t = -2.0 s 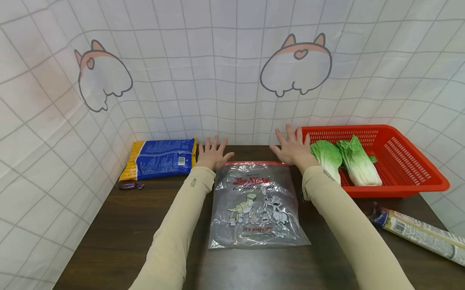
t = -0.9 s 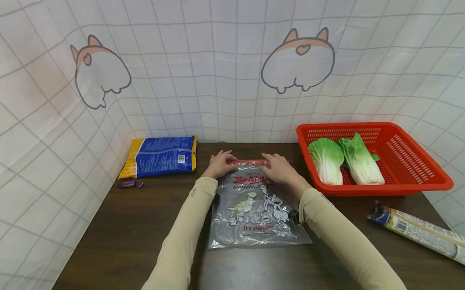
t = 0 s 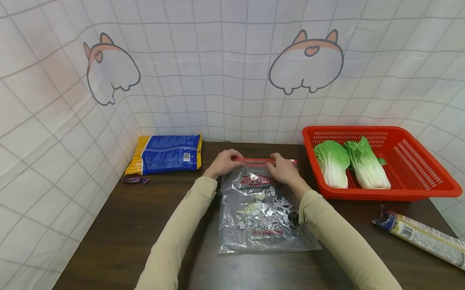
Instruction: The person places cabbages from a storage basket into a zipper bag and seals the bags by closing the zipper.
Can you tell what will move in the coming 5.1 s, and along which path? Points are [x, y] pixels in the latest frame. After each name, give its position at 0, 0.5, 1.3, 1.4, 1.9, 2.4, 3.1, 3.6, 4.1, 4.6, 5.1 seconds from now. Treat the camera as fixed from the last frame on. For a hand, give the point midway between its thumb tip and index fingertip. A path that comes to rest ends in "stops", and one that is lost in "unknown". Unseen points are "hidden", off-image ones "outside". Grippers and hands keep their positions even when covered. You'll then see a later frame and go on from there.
clear Toy Story zipper bag with red seal: [264, 206] [269, 208] [273, 217] [271, 218] [269, 199] [269, 142] [264, 162] stops
left hand: [243, 162] [245, 164] [243, 164] [246, 168] [244, 150] [265, 136] [261, 157] [258, 146] [248, 147] [244, 149] [250, 157]
right hand: [267, 159] [269, 159] [265, 165] [264, 165] [266, 153] [274, 147] [276, 175] [276, 169] [280, 171] stops

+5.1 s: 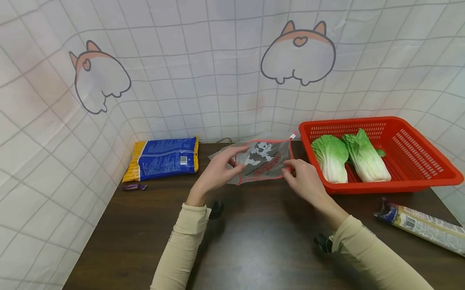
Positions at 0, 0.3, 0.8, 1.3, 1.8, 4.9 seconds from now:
napa cabbage with ruffled green leaves: [365, 157] [365, 157] [365, 157] [365, 157] [365, 157] [369, 141]
right hand: [280, 167] [279, 169] [284, 165] [342, 133] [360, 141] [360, 138]

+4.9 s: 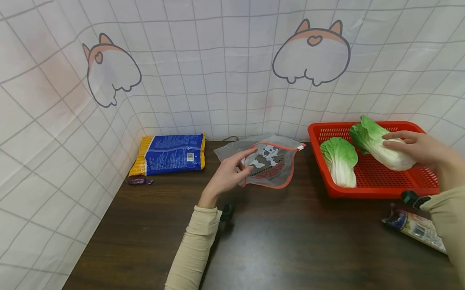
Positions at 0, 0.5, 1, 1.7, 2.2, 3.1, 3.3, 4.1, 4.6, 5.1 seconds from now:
clear Toy Story zipper bag with red seal: [265, 162] [265, 161] [265, 162] [265, 162] [266, 161] [248, 153] [251, 154] [256, 155] [256, 154] [260, 157]
napa cabbage with ruffled green leaves: [381, 144] [353, 132] [344, 132] [319, 140] [321, 139] [292, 165] [291, 169] [285, 174] [283, 171] [284, 168]
right hand: [371, 141] [356, 137] [347, 137] [329, 151] [330, 157] [324, 172] [320, 174] [296, 179] [293, 173] [289, 173]

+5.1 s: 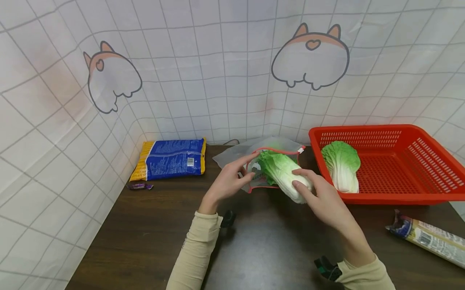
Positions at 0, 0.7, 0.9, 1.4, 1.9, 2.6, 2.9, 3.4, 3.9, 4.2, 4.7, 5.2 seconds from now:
napa cabbage with ruffled green leaves: [283, 173] [281, 172] [279, 171] [278, 172] [278, 170] [271, 180] [272, 185] [273, 178] [271, 171] [268, 174] [268, 174] [268, 161]
right hand: [288, 178] [286, 176] [286, 175] [286, 180] [289, 176] [278, 187] [279, 192] [282, 185] [277, 180] [274, 181] [274, 186] [268, 173]

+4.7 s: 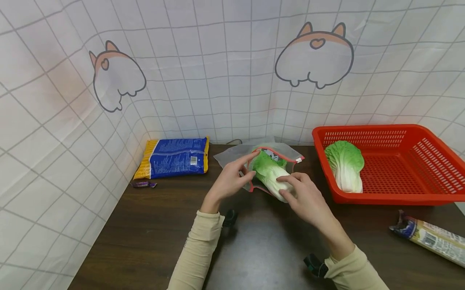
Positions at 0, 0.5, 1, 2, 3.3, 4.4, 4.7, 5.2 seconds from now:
clear Toy Story zipper bag with red seal: [262, 164] [266, 157] [260, 167] [261, 166] [268, 145] [279, 142] [279, 144] [280, 157]
napa cabbage with ruffled green leaves: [271, 173] [271, 160] [264, 171] [260, 167] [267, 145] [266, 156] [267, 158] [271, 171]
left hand: [256, 162] [263, 163] [252, 157] [246, 155] [236, 160] [223, 123] [224, 122] [243, 138]
right hand: [277, 185] [271, 173] [297, 162] [288, 153] [285, 107] unknown

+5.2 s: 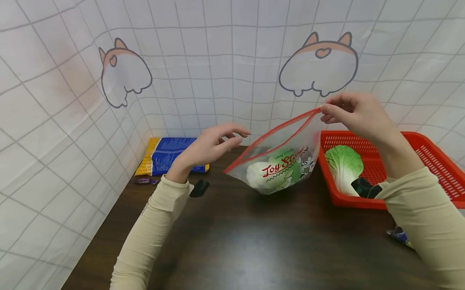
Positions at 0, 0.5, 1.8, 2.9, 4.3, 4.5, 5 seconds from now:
clear Toy Story zipper bag with red seal: [282, 159] [281, 163] [281, 156] [271, 166] [272, 165] [271, 162] [271, 160]
napa cabbage with ruffled green leaves: [272, 172] [273, 173] [274, 170] [258, 159] stops
left hand: [246, 139] [267, 149] [258, 128] [260, 156] [258, 161] [251, 156] [250, 152]
right hand: [318, 111] [312, 114] [313, 157] [295, 176] [294, 180] [294, 180] [295, 177]

